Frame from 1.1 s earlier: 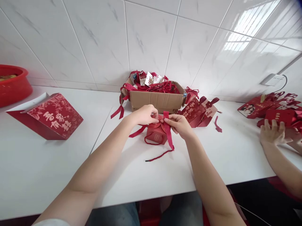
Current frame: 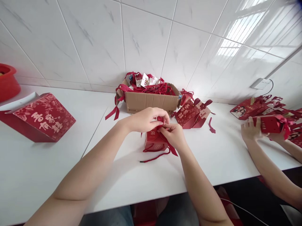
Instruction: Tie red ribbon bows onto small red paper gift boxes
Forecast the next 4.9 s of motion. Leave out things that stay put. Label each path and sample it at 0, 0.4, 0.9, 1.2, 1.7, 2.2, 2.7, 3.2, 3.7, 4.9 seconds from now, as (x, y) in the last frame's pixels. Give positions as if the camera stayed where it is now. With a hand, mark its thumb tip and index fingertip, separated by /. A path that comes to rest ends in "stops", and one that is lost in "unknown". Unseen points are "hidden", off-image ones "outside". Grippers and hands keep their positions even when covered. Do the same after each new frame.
red satin ribbon: (162, 125) (160, 120) (162, 119) (162, 120) (161, 120) (161, 119) (161, 120) (162, 122) (161, 124) (158, 131)
left hand: (162, 122)/(167, 125) (163, 116)/(163, 111) (161, 121)/(157, 122) (162, 120)/(158, 121) (160, 124)/(160, 117) (161, 121)/(159, 113) (161, 121)/(161, 113) (161, 119)/(159, 116) (159, 123)/(160, 124) (157, 129)/(161, 127)
right hand: (161, 129)/(159, 133) (159, 127)/(159, 134) (160, 123)/(163, 119) (161, 123)/(163, 119) (162, 122)/(160, 122) (161, 122)/(161, 121) (163, 121)/(161, 122) (163, 120)/(160, 122) (161, 121)/(157, 127) (164, 133)/(159, 130)

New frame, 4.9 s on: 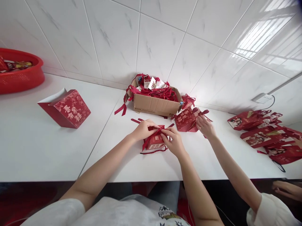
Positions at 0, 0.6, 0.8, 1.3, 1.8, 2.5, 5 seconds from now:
right hand: (163, 134)/(159, 131) (163, 135)/(159, 130) (163, 136)/(160, 131) (161, 137)/(159, 131) (168, 139)/(166, 137) (165, 131)/(163, 126) (168, 132)/(161, 132)

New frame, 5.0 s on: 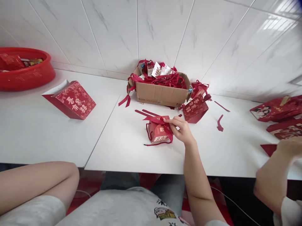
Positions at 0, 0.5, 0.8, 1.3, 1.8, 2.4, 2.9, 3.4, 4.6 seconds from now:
right hand: (172, 124)/(163, 123) (172, 123)/(164, 122) (172, 123)/(165, 122) (173, 123)/(164, 121) (170, 123)/(162, 123) (170, 123)/(162, 122) (171, 124)/(162, 122) (168, 124)/(163, 119) (158, 144)/(156, 143)

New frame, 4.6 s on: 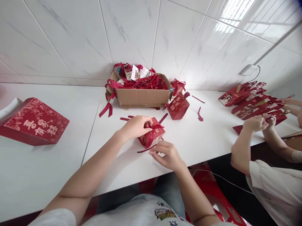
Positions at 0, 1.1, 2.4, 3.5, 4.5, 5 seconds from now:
left hand: (152, 129)/(152, 129) (144, 135)/(140, 140) (150, 120)/(149, 124) (149, 118)/(150, 121) stops
right hand: (153, 150)/(151, 150) (156, 129)/(147, 129) (158, 132)/(152, 128) (159, 131)/(153, 126) stops

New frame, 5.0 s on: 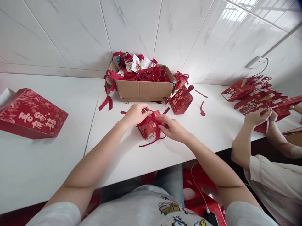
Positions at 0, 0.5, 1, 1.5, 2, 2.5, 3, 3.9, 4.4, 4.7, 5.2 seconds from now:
red satin ribbon: (153, 118) (155, 116) (153, 119) (153, 120) (150, 120) (152, 120) (153, 119) (150, 121) stops
left hand: (152, 112)/(150, 115) (154, 112)/(151, 111) (155, 114)/(154, 114) (153, 116)/(154, 109) (145, 121)/(147, 115) (151, 117)/(150, 117) (149, 118)/(150, 118) (153, 115)/(150, 119) (153, 116)/(148, 121) (153, 114)/(146, 119) (150, 116)/(143, 119)
right hand: (161, 126)/(155, 120) (163, 119)/(158, 116) (161, 124)/(153, 121) (164, 123)/(159, 118) (171, 115)/(167, 106) (163, 117)/(162, 113) (159, 120)/(156, 118) (156, 122)/(154, 122) (154, 122)/(153, 122) (154, 122)/(153, 124) (154, 122)/(153, 125)

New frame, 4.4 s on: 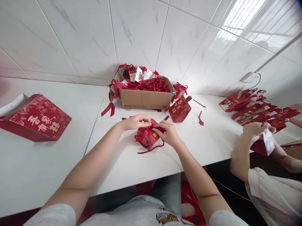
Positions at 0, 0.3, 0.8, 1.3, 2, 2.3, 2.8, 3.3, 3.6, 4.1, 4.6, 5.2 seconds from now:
small red paper gift box: (148, 135) (148, 135) (147, 136) (149, 135) (151, 135) (150, 136) (150, 136) (148, 135) (148, 135) (148, 135) (148, 135) (157, 131)
red satin ribbon: (149, 129) (149, 129) (148, 129) (150, 128) (157, 127) (157, 127) (156, 128) (152, 126) (151, 128) (150, 128) (150, 127) (159, 125)
left hand: (153, 124)/(148, 128) (153, 121)/(146, 126) (150, 123)/(143, 126) (150, 121)/(144, 125) (158, 128)/(156, 127) (156, 127)/(153, 128) (156, 127)/(152, 129) (150, 122)/(148, 123) (152, 124)/(145, 126) (151, 122)/(150, 124) (152, 122)/(150, 123) (137, 108)/(137, 103)
right hand: (154, 129)/(153, 129) (153, 129)/(152, 131) (153, 129)/(153, 132) (161, 127)/(159, 123) (168, 125)/(167, 128) (163, 133)/(165, 142) (161, 139)/(163, 146) (159, 128)/(154, 124) (156, 128)/(152, 128) (158, 129)/(151, 128) (158, 130)/(151, 128) (155, 143)/(174, 125)

